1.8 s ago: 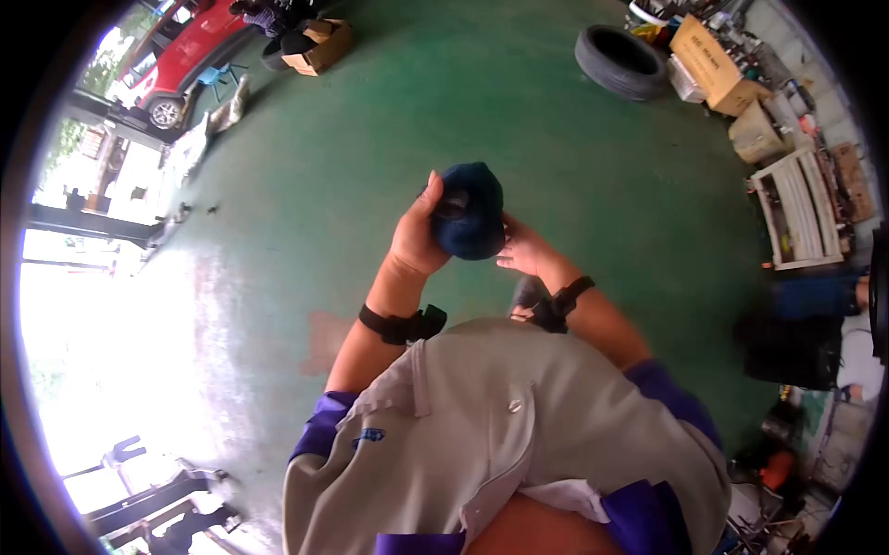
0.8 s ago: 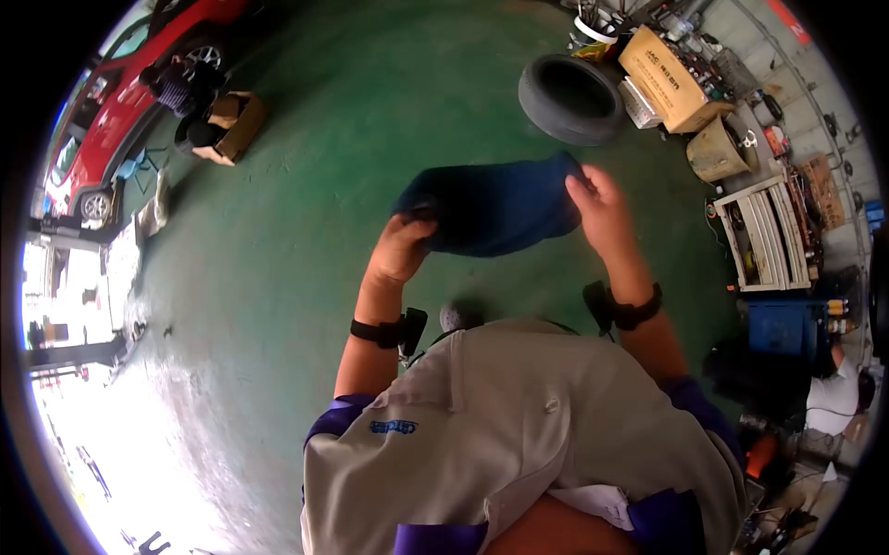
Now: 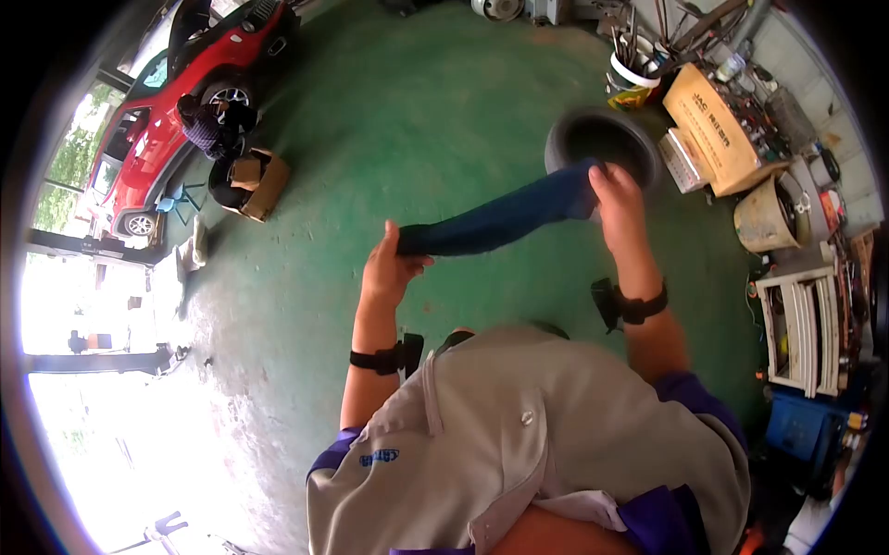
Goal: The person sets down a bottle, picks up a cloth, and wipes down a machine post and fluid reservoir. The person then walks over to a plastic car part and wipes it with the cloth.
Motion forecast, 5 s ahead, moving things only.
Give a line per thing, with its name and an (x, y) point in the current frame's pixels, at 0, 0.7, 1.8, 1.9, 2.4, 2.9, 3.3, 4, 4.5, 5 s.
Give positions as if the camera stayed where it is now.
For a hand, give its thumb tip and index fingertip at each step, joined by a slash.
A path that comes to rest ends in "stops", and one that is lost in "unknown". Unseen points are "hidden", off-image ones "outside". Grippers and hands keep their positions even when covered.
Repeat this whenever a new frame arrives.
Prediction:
dark blue cloth: (497, 221) (507, 35) outside outside outside outside outside outside outside outside
left hand: (387, 226)/(413, 236) (426, 33)/(442, 39) outside outside outside outside outside outside outside outside
right hand: (591, 169)/(584, 173) (592, 14)/(581, 14) outside outside/(523, 3) outside outside outside outside outside outside

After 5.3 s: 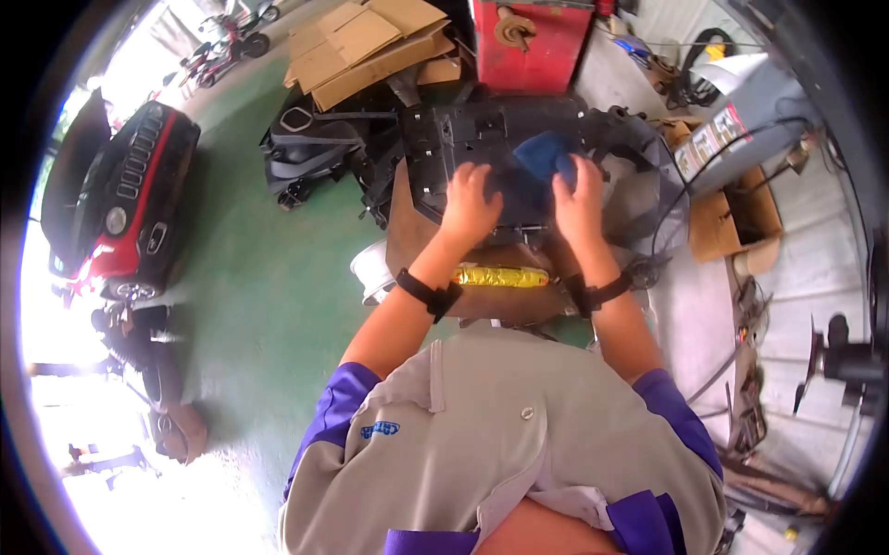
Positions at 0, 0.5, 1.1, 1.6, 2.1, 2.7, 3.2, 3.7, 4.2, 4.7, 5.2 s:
dark blue cloth: (545, 160) (528, 148) (534, 145) (538, 144) (522, 142) (453, 146) (470, 143) (482, 145) (463, 147) (458, 144) (454, 146)
left hand: (497, 193)/(484, 166) (474, 163)/(464, 152) (484, 178)/(479, 163) (496, 176)/(493, 155) (497, 173)/(489, 162) (482, 180)/(472, 163) (480, 177)/(470, 152) stops
right hand: (559, 175)/(573, 156) (543, 155)/(539, 135) (546, 148)/(545, 135) (553, 140)/(550, 136) (528, 137)/(523, 137) (468, 138)/(459, 141) (475, 136)/(478, 135) (490, 135)/(489, 137) (464, 137)/(464, 139) stops

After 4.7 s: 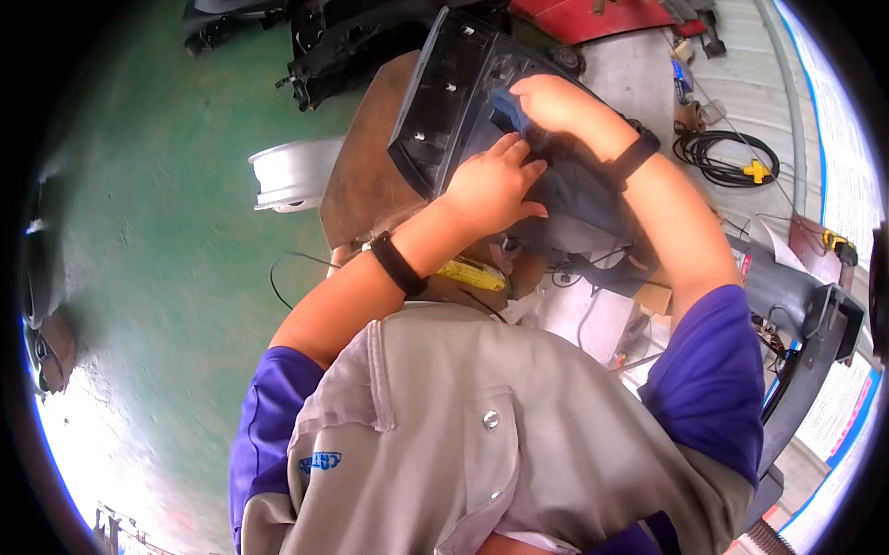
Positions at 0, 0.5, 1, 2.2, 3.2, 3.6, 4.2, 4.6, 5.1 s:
dark blue cloth: (508, 110) (504, 112) (544, 118) (561, 152) (571, 137) (602, 182) (624, 189) (605, 167) (610, 114)
left hand: (537, 211)/(541, 164) (538, 209)/(542, 163) (544, 208)/(546, 163) (542, 205)/(544, 161) (553, 214)/(567, 176) (551, 213)/(562, 166) (552, 212)/(568, 168) (571, 228)/(593, 189) (577, 225)/(597, 186)
right hand: (526, 106)/(516, 103) (525, 114)/(522, 111) (532, 135)/(553, 138) (564, 178)/(555, 160) (578, 147)/(579, 144) (612, 198)/(609, 190) (621, 205)/(616, 200) (612, 192)/(604, 179) (610, 135)/(606, 129)

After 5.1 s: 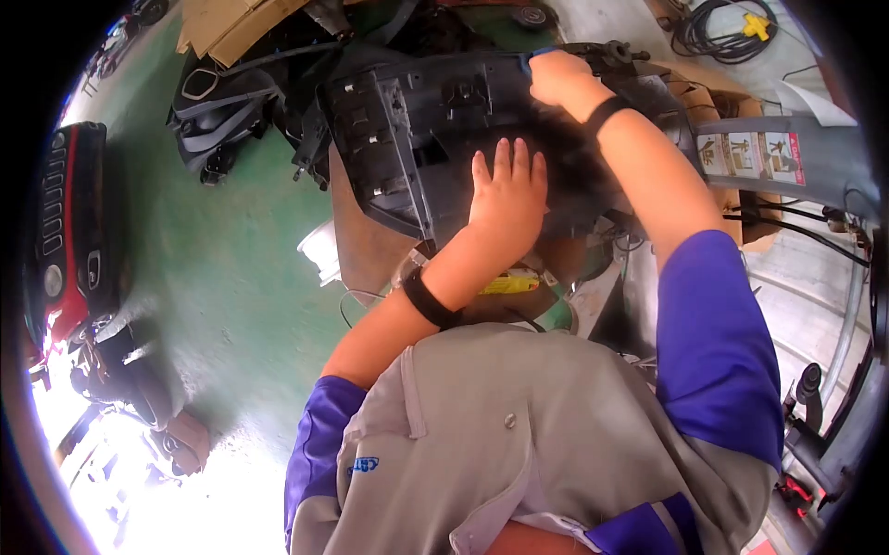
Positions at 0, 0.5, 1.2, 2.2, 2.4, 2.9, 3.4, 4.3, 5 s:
dark blue cloth: (532, 61) (542, 55) (570, 69) (525, 57) (522, 68) hidden hidden (473, 90) (499, 102)
left hand: (541, 204)/(536, 152) (539, 205)/(532, 153) (539, 202)/(532, 154) (541, 204)/(534, 154) (540, 205)/(532, 154) (540, 206)/(532, 156) (509, 204)/(492, 161) (511, 211)/(497, 166) (511, 212)/(498, 167)
right hand: (545, 83)/(542, 77) (549, 68)/(553, 58) (581, 87)/(577, 81) (529, 61)/(532, 61) (536, 75)/(536, 73) (541, 55)/(540, 52) (532, 62)/(529, 57) (488, 107)/(479, 103) (518, 112)/(496, 94)

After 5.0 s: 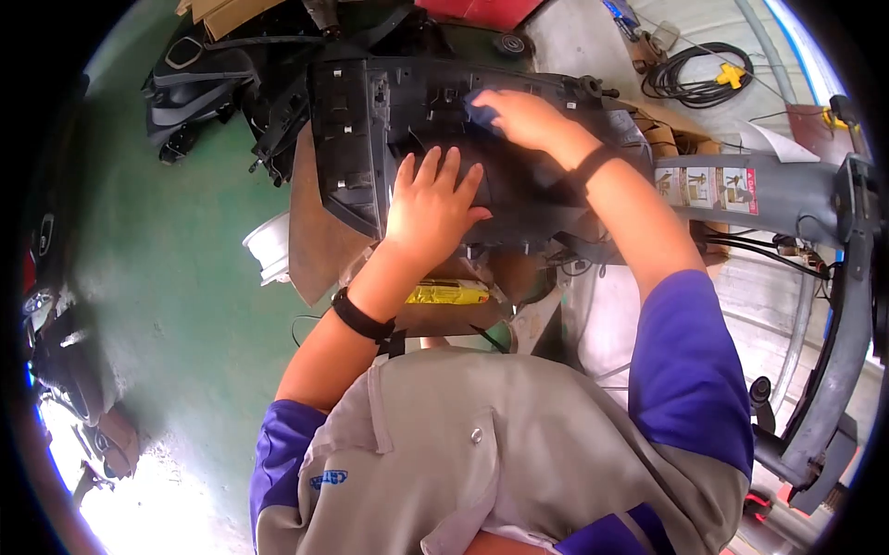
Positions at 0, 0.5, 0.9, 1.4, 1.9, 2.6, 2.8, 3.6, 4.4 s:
dark blue cloth: (481, 111) (552, 113) (522, 117) (513, 122) (502, 170) (457, 192) (545, 200) (482, 214) (528, 195)
right hand: (496, 122)/(480, 103) (561, 115)/(552, 108) (549, 132)/(521, 125) (539, 140)/(513, 124) (524, 196)/(518, 158) (470, 227)/(463, 194) (564, 225)/(559, 202) (499, 251)/(487, 237) (496, 231)/(529, 214)

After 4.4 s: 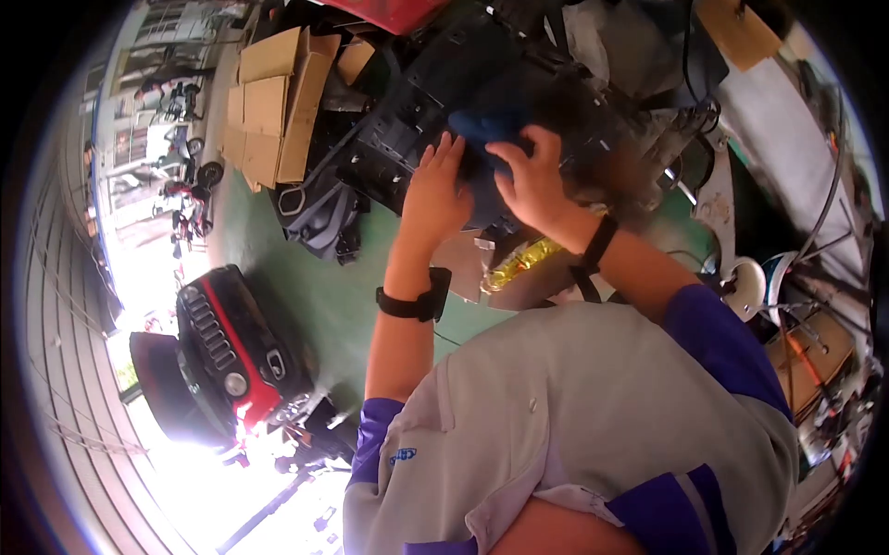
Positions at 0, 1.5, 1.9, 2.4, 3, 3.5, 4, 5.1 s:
dark blue cloth: (486, 129) (497, 200) (581, 106) (559, 81) (545, 99) (483, 211) (485, 190) (515, 216)
left hand: (461, 189)/(458, 136) (471, 192)/(467, 146) (478, 195)/(467, 146) (482, 199)/(468, 148) (457, 188)/(461, 153) (459, 178)/(450, 156) (531, 217)/(456, 180) (472, 259)/(471, 242)
right hand: (502, 172)/(491, 145) (492, 219)/(506, 203) (565, 127)/(592, 108) (558, 107)/(571, 74) (547, 120)/(556, 90) (495, 212)/(483, 184) (497, 227)/(476, 168) (525, 142)/(520, 137)

